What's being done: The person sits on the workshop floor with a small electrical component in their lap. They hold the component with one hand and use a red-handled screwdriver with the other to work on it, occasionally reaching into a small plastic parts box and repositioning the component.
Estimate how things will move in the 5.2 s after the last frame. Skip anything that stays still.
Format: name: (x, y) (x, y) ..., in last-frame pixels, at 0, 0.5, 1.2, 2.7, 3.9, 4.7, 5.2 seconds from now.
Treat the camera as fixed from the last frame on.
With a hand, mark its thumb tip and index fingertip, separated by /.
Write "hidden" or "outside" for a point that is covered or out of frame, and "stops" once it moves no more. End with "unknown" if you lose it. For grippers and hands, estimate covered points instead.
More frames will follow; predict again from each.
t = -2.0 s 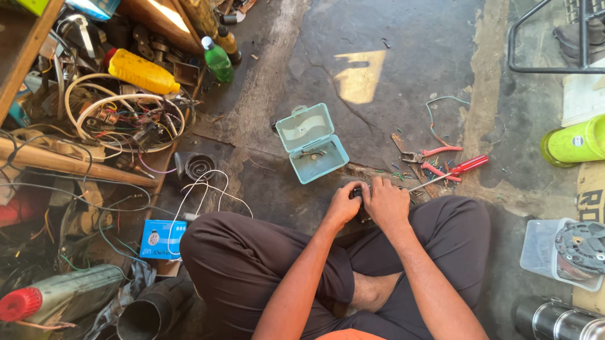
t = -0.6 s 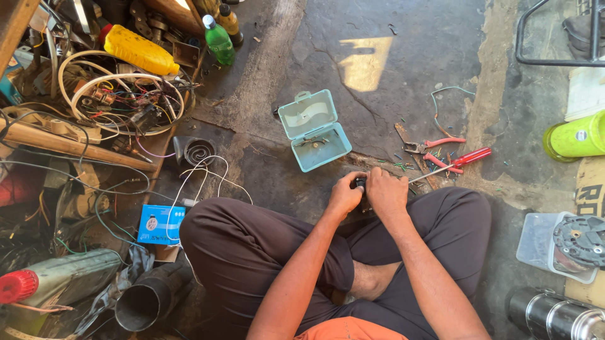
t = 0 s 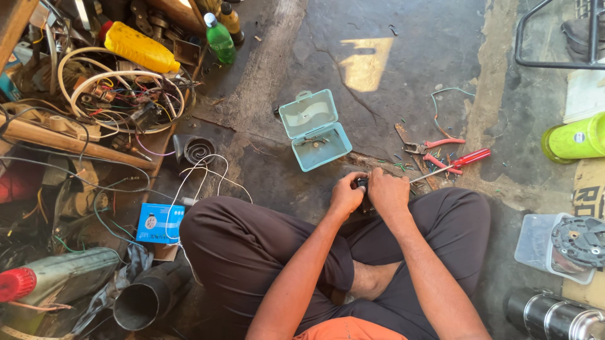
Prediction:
small black electrical component: (364, 191) (372, 199) (371, 207) (364, 196) (363, 196) (362, 190) (362, 189)
right hand: (370, 173)/(378, 179) (345, 148)/(349, 143) (328, 128)/(325, 126) (368, 196)/(367, 190) (365, 202)/(364, 194) (357, 198)/(367, 196) (359, 195)/(365, 195)

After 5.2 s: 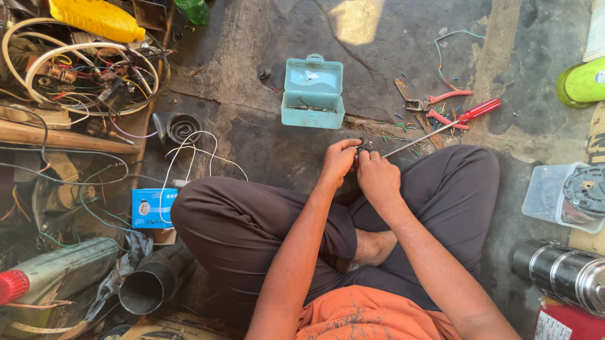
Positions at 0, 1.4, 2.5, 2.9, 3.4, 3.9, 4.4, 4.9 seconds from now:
small black electrical component: (362, 153) (371, 166) (375, 172) stops
red-handled screwdriver: (451, 124) (492, 110) (442, 154) (438, 154) (430, 152) (430, 147) stops
left hand: (356, 148)/(363, 139) (369, 150)/(367, 140) (375, 154)/(371, 149) (375, 154)/(372, 149) (375, 156)/(371, 148) (375, 157)/(371, 148) (377, 155)/(372, 150) (380, 154)/(376, 150)
right hand: (360, 160)/(366, 160) (460, 120)/(513, 103) (424, 154)/(455, 138) (423, 154)/(450, 135) (411, 151)/(416, 146) (414, 150)/(415, 137) (412, 147)/(416, 135) (408, 141)/(419, 140)

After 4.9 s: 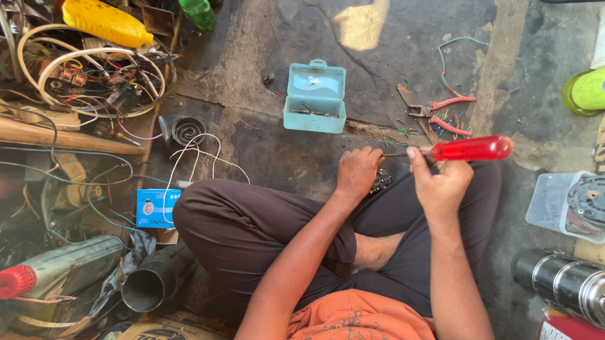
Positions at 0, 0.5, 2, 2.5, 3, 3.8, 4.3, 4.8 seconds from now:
red-handled screwdriver: (433, 152) (435, 154) (455, 147) (452, 156) (465, 155) (468, 157) (448, 154) (461, 157)
right hand: (410, 147)/(421, 146) (462, 170)/(477, 146) (475, 149)/(503, 144) (506, 159)/(472, 154) (496, 159)/(509, 139) (494, 161)/(488, 138) (503, 162)/(456, 153) (495, 178)/(481, 152)

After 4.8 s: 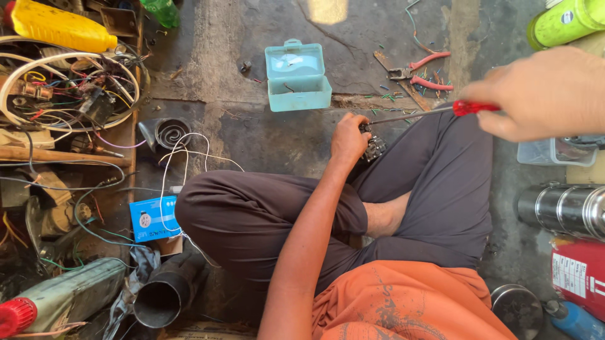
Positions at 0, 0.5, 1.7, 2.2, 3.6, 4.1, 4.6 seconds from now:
red-handled screwdriver: (449, 109) (443, 104) (437, 111) (421, 115) (431, 111) (425, 110) (408, 113)
left hand: (370, 135)/(367, 121) (369, 134)/(366, 120) (372, 158)/(362, 122) stops
right hand: (485, 121)/(466, 100) (481, 114)/(448, 98) (461, 106)/(463, 93) (484, 115)/(461, 111) (459, 123)/(451, 105) (449, 123)/(442, 109) (456, 120)/(444, 107)

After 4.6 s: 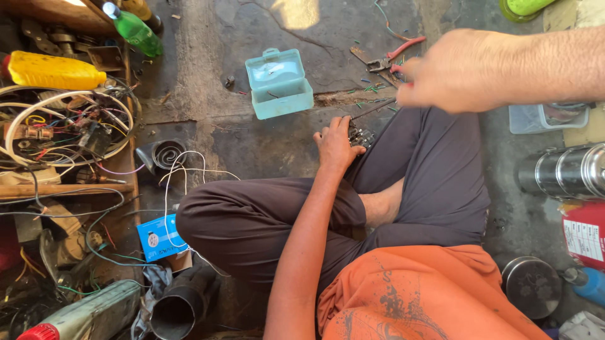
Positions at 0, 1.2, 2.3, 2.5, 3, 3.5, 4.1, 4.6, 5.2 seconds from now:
red-handled screwdriver: (389, 102) (430, 95) (421, 106) (420, 110) (411, 108) (409, 102) (406, 110) stops
left hand: (364, 152)/(347, 117) (369, 140)/(362, 113) (362, 140)/(367, 124) (362, 133)/(367, 125) (362, 137)/(364, 124) (373, 127)/(368, 127) (356, 144)/(355, 118) (353, 149)/(347, 119) (353, 148)/(350, 123)
right hand: (436, 101)/(423, 90) (461, 106)/(450, 85) (455, 113)/(432, 95) (447, 116)/(436, 101) (460, 110)/(439, 103) (418, 47)/(419, 40) (420, 96)/(433, 72) (440, 87)/(446, 55) (431, 91)/(444, 71)

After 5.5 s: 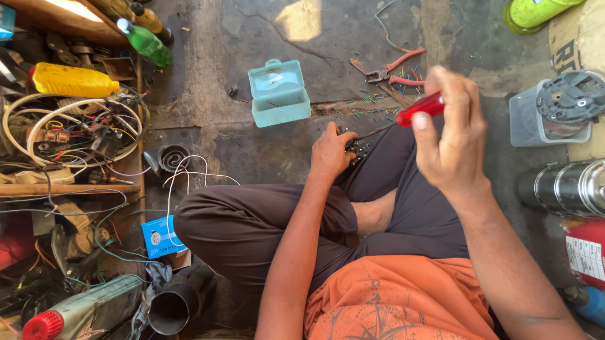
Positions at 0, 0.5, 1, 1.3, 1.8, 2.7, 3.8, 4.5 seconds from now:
red-handled screwdriver: (398, 121) (391, 121) (391, 121) (389, 125) (387, 126) (390, 123) (388, 124) (397, 123)
right hand: (404, 108)/(420, 86) (413, 112)/(424, 82) (406, 106)/(412, 75) (396, 108)/(400, 84) (397, 114)/(410, 86) (410, 106)/(411, 83) (395, 115)/(402, 93) (405, 101)/(417, 91)

